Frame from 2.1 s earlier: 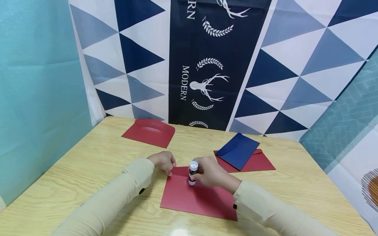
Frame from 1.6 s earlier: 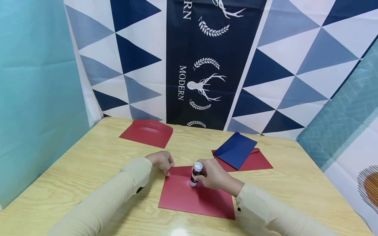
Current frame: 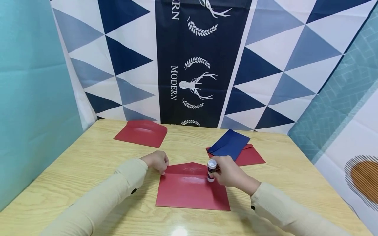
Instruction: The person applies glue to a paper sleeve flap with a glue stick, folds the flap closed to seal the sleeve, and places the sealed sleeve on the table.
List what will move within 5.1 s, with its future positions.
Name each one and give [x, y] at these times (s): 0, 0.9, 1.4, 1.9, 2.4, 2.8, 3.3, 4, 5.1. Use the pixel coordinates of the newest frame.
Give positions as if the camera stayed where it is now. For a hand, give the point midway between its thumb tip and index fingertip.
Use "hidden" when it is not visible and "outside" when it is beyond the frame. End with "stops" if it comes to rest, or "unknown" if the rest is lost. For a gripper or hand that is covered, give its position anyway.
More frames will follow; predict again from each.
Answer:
glue stick: [211, 170] [228, 162] [231, 162] stops
red paper envelope: [192, 187] [182, 184] [183, 185] [183, 184] [184, 184] stops
left hand: [168, 170] [182, 161] [189, 160] [189, 161] [192, 170] [196, 176] [200, 175] [192, 172] [179, 172]
right hand: [216, 172] [232, 162] [235, 164] stops

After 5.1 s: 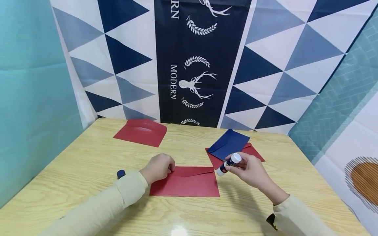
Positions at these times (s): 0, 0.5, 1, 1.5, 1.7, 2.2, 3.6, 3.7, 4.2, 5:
left hand: [177, 171] [181, 171] [187, 173] [193, 173] [193, 174] [198, 173] [203, 172] [200, 172] [195, 173] [184, 173]

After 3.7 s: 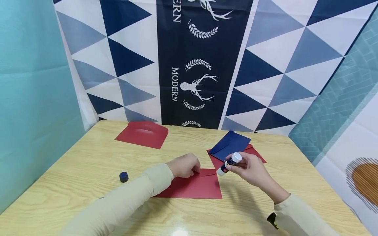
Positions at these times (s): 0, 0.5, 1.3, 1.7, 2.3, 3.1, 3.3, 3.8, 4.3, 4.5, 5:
glue stick: [229, 164] [228, 163] [227, 163] [230, 165] [236, 167] [244, 166] [245, 166] [245, 165] [238, 162] [238, 162] [235, 164]
red paper envelope: [188, 184] [187, 184] [187, 183] [187, 184] [187, 183] [192, 167] [198, 149] [209, 143] [210, 139] stops
left hand: [202, 173] [197, 174] [186, 174] [183, 172] [167, 178] [176, 156] [182, 145] [196, 138] [193, 131] [188, 133] [150, 140]
right hand: [233, 164] [231, 163] [231, 163] [234, 165] [239, 166] [247, 166] [248, 166] [247, 165] [242, 163] [241, 162] [238, 163]

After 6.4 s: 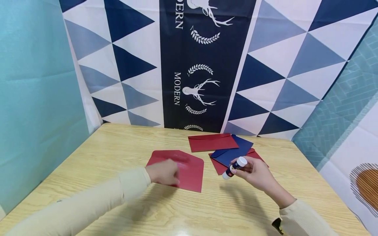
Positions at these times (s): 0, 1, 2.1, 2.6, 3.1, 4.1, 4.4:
glue stick: [234, 168] [235, 168] [210, 174] [189, 174] [184, 173] [197, 173] [201, 173]
red paper envelope: hidden [176, 173] [193, 189] stops
right hand: [238, 168] [239, 168] [214, 174] [193, 175] [189, 174] [201, 175] [205, 175]

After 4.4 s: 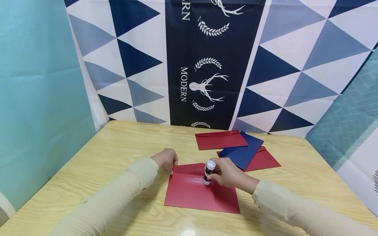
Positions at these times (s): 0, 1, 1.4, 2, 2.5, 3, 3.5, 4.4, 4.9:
glue stick: [209, 173] [192, 172] [193, 171] [211, 171] [204, 167] [190, 170] [202, 171] [220, 170] [209, 169]
right hand: [213, 175] [197, 174] [198, 172] [216, 173] [208, 170] [194, 172] [206, 173] [225, 171] [213, 170]

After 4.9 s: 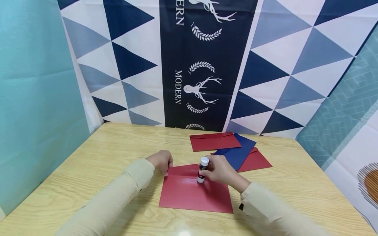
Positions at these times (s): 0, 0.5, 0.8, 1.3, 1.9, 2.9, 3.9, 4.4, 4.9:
glue stick: [203, 170] [185, 172] [191, 173] [203, 174] [210, 174] [234, 164] [235, 167] [231, 168] [230, 168]
left hand: [174, 174] [174, 173] [174, 174] [174, 173] [174, 174] [190, 164] [200, 172] [202, 182] [204, 186]
right hand: [207, 171] [189, 174] [195, 174] [207, 176] [216, 177] [238, 165] [239, 169] [235, 169] [233, 168]

